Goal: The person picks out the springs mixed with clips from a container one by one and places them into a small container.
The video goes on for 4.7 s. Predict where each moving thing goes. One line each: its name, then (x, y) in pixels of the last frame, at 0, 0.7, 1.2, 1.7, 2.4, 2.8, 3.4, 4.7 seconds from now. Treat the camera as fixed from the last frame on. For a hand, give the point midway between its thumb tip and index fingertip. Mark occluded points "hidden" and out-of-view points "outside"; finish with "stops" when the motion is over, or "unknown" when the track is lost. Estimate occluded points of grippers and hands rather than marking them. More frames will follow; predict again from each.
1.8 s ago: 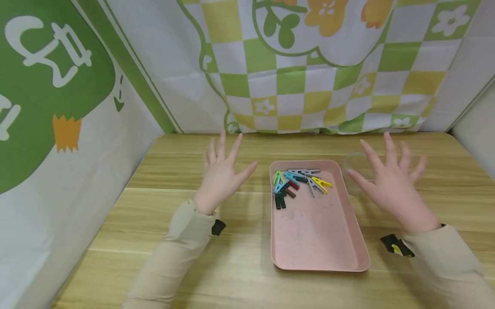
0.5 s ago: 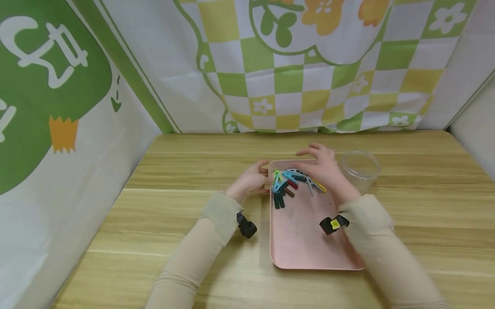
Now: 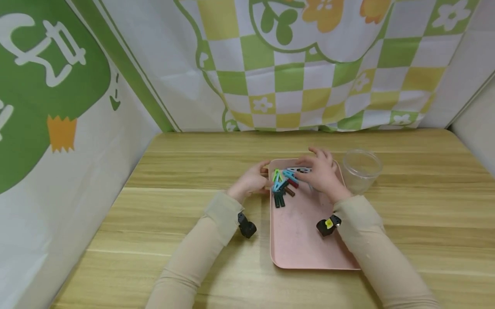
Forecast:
right hand: (289, 169) (291, 177) (295, 179) (296, 181) (295, 181) (294, 181) (294, 177) (289, 171)

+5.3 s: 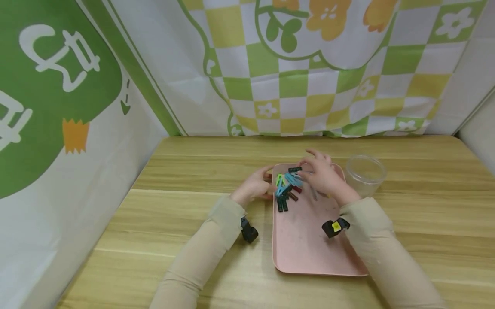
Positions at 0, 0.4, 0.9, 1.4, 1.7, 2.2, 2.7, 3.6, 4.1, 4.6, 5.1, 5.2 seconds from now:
dark green spring: (295, 169) (299, 166) (321, 167) (348, 167) (358, 163) (372, 159) (370, 163) hidden hidden hidden hidden hidden
right hand: (290, 169) (294, 167) (315, 168) (342, 168) (351, 164) (365, 158) (364, 163) (358, 160) (353, 158) (342, 157) (326, 158) (323, 159)

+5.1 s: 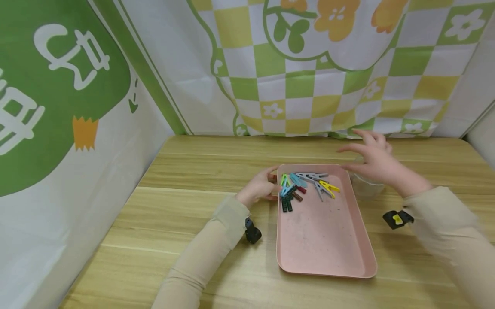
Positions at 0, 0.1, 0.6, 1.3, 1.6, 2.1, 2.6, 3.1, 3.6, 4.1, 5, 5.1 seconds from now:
right hand: (331, 159) (329, 160) (314, 165) (300, 177) (298, 183) (296, 187) stops

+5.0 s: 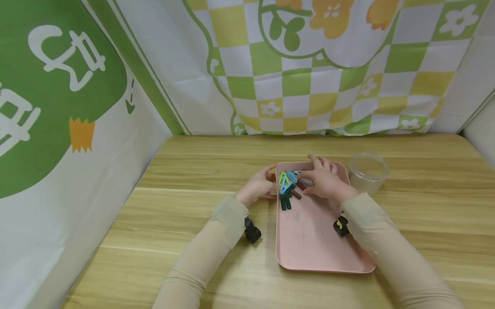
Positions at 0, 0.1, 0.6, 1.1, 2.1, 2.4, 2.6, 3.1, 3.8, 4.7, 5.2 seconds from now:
red spring: (300, 186) (300, 186) (300, 186) (300, 185) (303, 177) (303, 172) (305, 172) (317, 169) (338, 167) (367, 160) (367, 160)

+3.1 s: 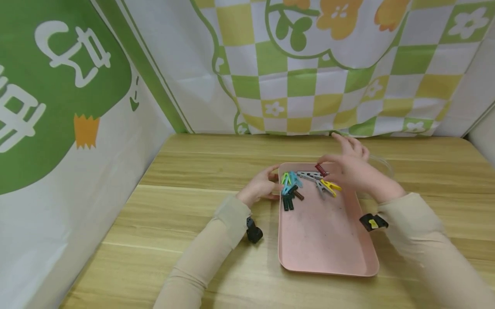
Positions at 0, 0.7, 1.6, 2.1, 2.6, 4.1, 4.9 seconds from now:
red spring: (321, 170) (342, 169) (372, 162) (371, 162) (370, 164) (370, 175) (370, 175)
right hand: (314, 172) (334, 170) (363, 162) (362, 163) (361, 164) (347, 162) (317, 173)

